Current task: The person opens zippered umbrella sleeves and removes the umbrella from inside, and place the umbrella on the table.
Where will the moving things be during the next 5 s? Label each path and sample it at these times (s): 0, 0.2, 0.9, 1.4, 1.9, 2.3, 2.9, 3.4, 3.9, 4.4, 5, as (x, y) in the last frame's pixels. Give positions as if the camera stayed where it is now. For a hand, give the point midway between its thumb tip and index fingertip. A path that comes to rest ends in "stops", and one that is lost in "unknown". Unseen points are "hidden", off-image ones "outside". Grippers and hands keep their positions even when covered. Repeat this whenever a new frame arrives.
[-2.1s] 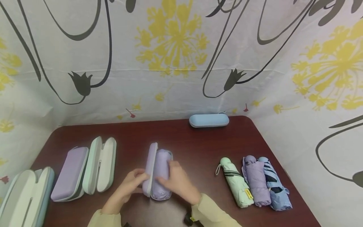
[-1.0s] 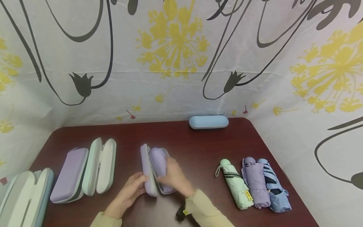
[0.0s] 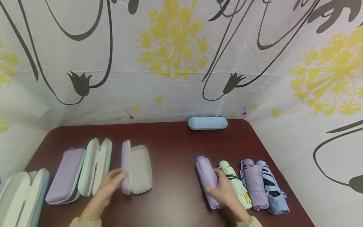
purple zippered umbrella case: (136, 168) (131, 165) (128, 163) stops
plain lilac folded umbrella: (209, 182) (215, 183) (222, 184) (224, 184) stops
light blue zippered umbrella case: (208, 123) (208, 123) (208, 123) (208, 123) (208, 123) (208, 123) (207, 123) (206, 124) (204, 125) (195, 132) (177, 150)
left hand: (128, 172) (124, 168) (123, 167) (124, 164) (138, 156) (160, 148) (179, 141) (177, 142) (173, 143) (167, 143) (161, 150)
right hand: (213, 179) (220, 179) (227, 180) (225, 172) (222, 138) (224, 124) (223, 122) (223, 124) (220, 127) (212, 132) (195, 147)

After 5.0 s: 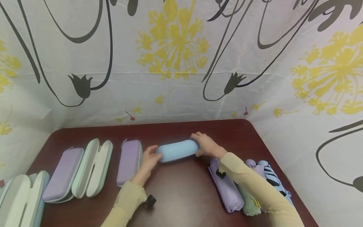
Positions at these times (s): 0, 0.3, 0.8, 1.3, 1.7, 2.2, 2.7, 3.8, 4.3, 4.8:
light blue zippered umbrella case: (178, 151) (172, 156) (168, 162) (168, 164) (171, 164) (172, 166) (172, 165) (172, 159) stops
left hand: (162, 151) (157, 155) (152, 160) (153, 162) (157, 164) (159, 167) (160, 167) (161, 162) (162, 164) (163, 167)
right hand: (196, 147) (192, 155) (187, 160) (189, 162) (195, 154) (190, 155) (190, 152) (201, 156) (199, 159) (194, 160)

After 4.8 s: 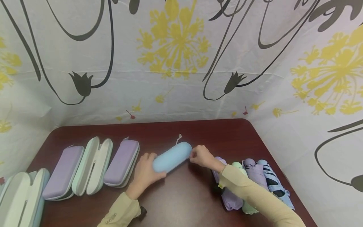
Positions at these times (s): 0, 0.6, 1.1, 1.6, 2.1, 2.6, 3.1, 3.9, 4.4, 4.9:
light blue zippered umbrella case: (172, 158) (172, 160) (171, 163) (171, 165) (173, 165) (172, 166) (174, 166) (176, 167) (178, 165) (180, 161)
left hand: (164, 166) (167, 168) (171, 167) (174, 164) (171, 148) (175, 151) (173, 152) (171, 155) stops
right hand: (194, 159) (188, 162) (185, 165) (186, 166) (189, 165) (188, 165) (188, 164) (198, 173) (205, 179) (208, 173)

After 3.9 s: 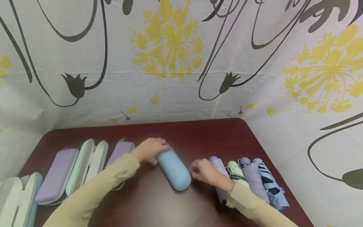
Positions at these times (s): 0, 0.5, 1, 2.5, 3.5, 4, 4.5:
light blue zippered umbrella case: (172, 167) (175, 165) (176, 162) (175, 158) (176, 156) stops
right hand: (195, 173) (202, 179) (205, 172) (206, 169) (202, 167) (195, 167) (176, 168)

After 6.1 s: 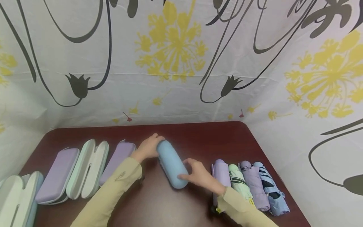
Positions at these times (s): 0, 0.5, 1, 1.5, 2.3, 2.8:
light blue zippered umbrella case: (172, 164) (167, 167) (165, 166) (163, 166) stops
left hand: (165, 147) (168, 145) (168, 154) (162, 156) stops
right hand: (183, 170) (176, 177) (176, 173) (176, 168) (170, 160) (175, 156)

